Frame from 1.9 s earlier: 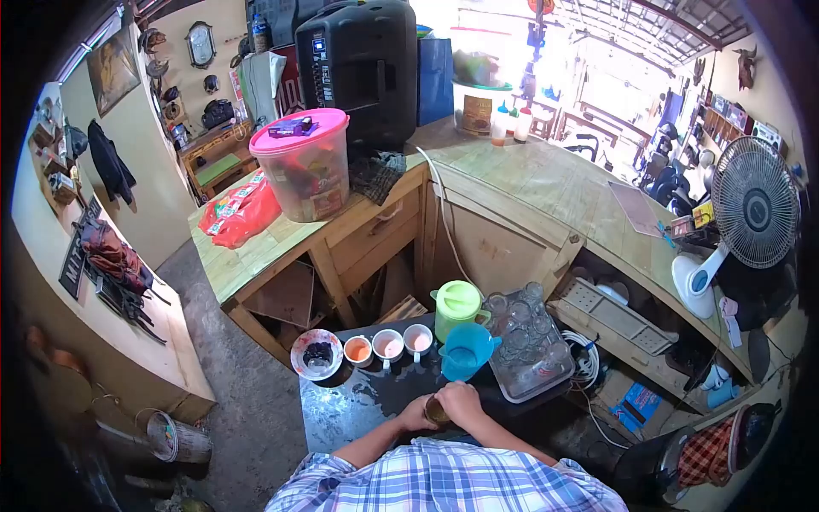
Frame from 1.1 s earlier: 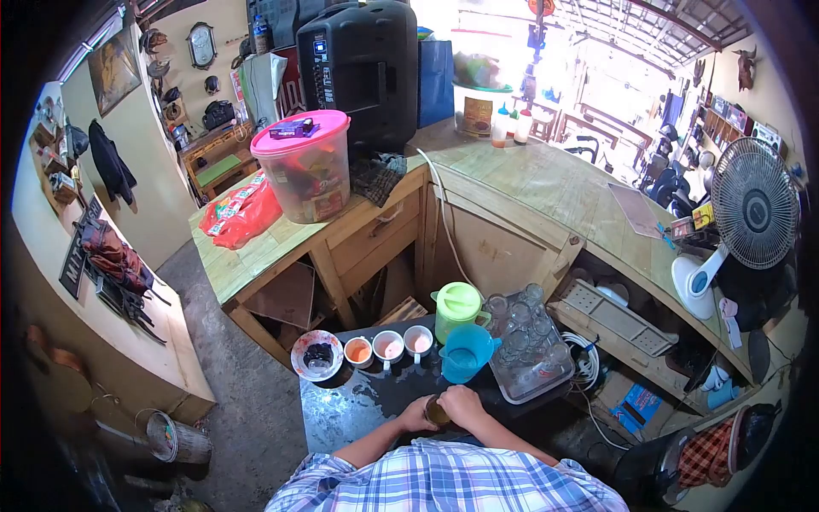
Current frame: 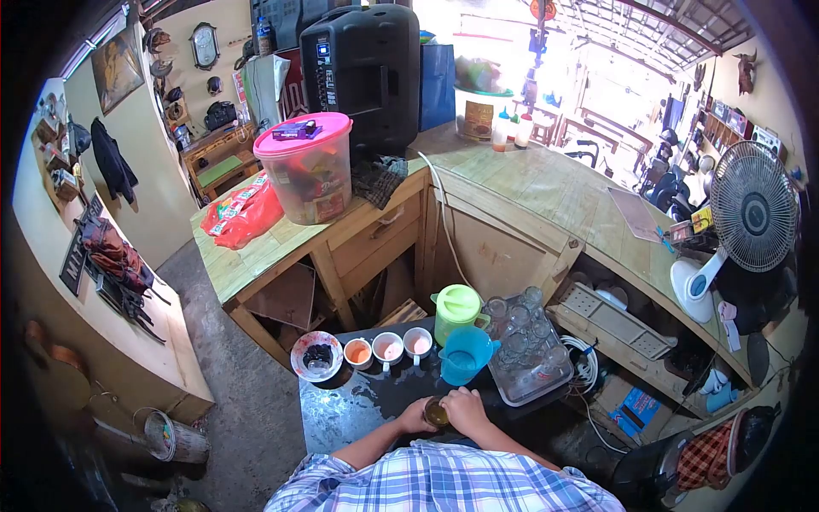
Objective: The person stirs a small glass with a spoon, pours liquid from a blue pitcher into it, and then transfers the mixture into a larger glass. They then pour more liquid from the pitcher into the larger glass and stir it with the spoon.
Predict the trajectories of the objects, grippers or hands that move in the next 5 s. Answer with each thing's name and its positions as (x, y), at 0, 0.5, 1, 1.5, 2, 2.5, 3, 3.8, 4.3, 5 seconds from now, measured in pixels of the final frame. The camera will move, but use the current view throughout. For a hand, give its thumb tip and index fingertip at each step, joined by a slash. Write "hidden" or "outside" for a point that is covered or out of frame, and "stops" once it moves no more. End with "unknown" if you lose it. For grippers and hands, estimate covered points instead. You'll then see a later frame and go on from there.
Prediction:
left hand: (436, 430)/(443, 405) (436, 431)/(442, 405) (435, 431)/(442, 405) (436, 431)/(442, 405) (436, 431)/(442, 405) (437, 431)/(442, 403) (435, 430)/(437, 390) (441, 427)/(440, 392) (448, 424)/(439, 389) (450, 422)/(448, 389)

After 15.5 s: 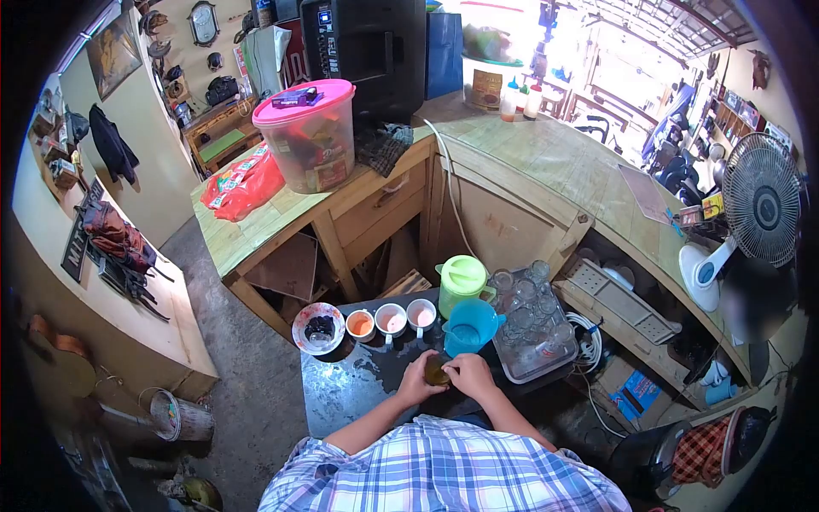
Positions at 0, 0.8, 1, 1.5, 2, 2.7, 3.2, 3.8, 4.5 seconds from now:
small glass of dark yellow drink: (436, 371) (439, 371) (439, 369) (438, 370) (418, 363) (409, 360) (408, 360) (400, 358) (399, 357)
blue plastic pitcher: (470, 329) (470, 329) (470, 329) (467, 329) (468, 329) (458, 335) (452, 337) (446, 337) (444, 336)
small metal spoon: (443, 369) (449, 364) (450, 362) (450, 362) (433, 355) (430, 362) (424, 364) hidden hidden
left hand: (448, 387)/(437, 353) (439, 371)/(440, 364) (430, 364)/(430, 362) (445, 387)/(429, 364) (427, 379)/(410, 354) (420, 373)/(400, 348) (420, 375)/(400, 353) (412, 370)/(391, 352) (409, 370)/(390, 353)
right hand: (446, 369)/(447, 367) (441, 364)/(447, 347) (487, 332)/(508, 326) (487, 305)/(486, 309) (483, 323)/(488, 314) (475, 333)/(478, 319) (468, 333)/(471, 320) (463, 336)/(469, 322) (461, 336)/(470, 325)

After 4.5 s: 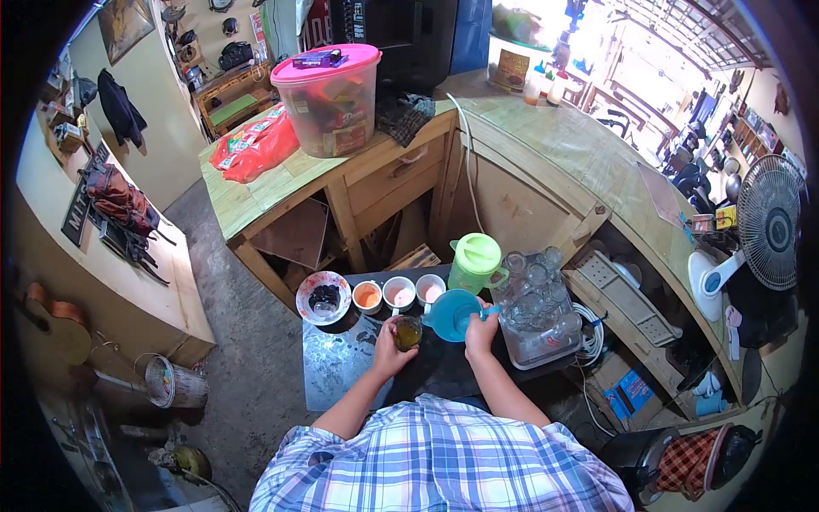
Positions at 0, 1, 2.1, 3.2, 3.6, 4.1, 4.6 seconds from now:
blue plastic pitcher: (454, 315) (448, 317) (440, 320) stops
right hand: (471, 317)/(481, 306) (462, 317)/(473, 307) (458, 319)/(467, 308) stops

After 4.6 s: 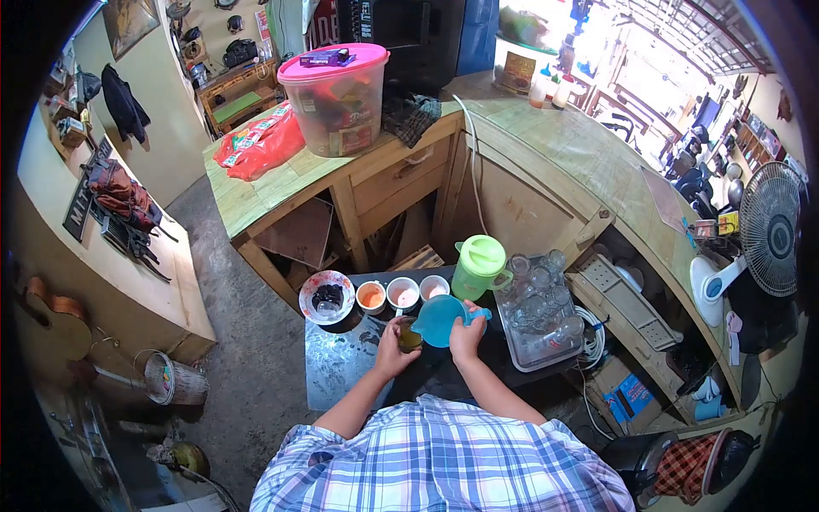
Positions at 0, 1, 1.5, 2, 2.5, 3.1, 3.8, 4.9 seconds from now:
small glass of dark yellow drink: (408, 335) (409, 336) (409, 335) (408, 336) (410, 336) (410, 336) (428, 351) (425, 355)
blue plastic pitcher: (442, 321) (442, 321) (441, 321) (442, 321) (447, 317) (474, 315) stops
left hand: (419, 351)/(402, 328) (419, 350)/(403, 319) (419, 350)/(402, 326) (419, 350)/(402, 328) (420, 350)/(404, 323) (419, 350)/(404, 319) (435, 365)/(422, 348) (437, 367)/(424, 335)
right hand: (458, 321)/(468, 310) (459, 321)/(469, 310) (458, 322)/(469, 311) (458, 322)/(469, 310) (465, 313)/(473, 308) (488, 307)/(493, 306) (449, 364)/(458, 355) (423, 366)/(425, 357)

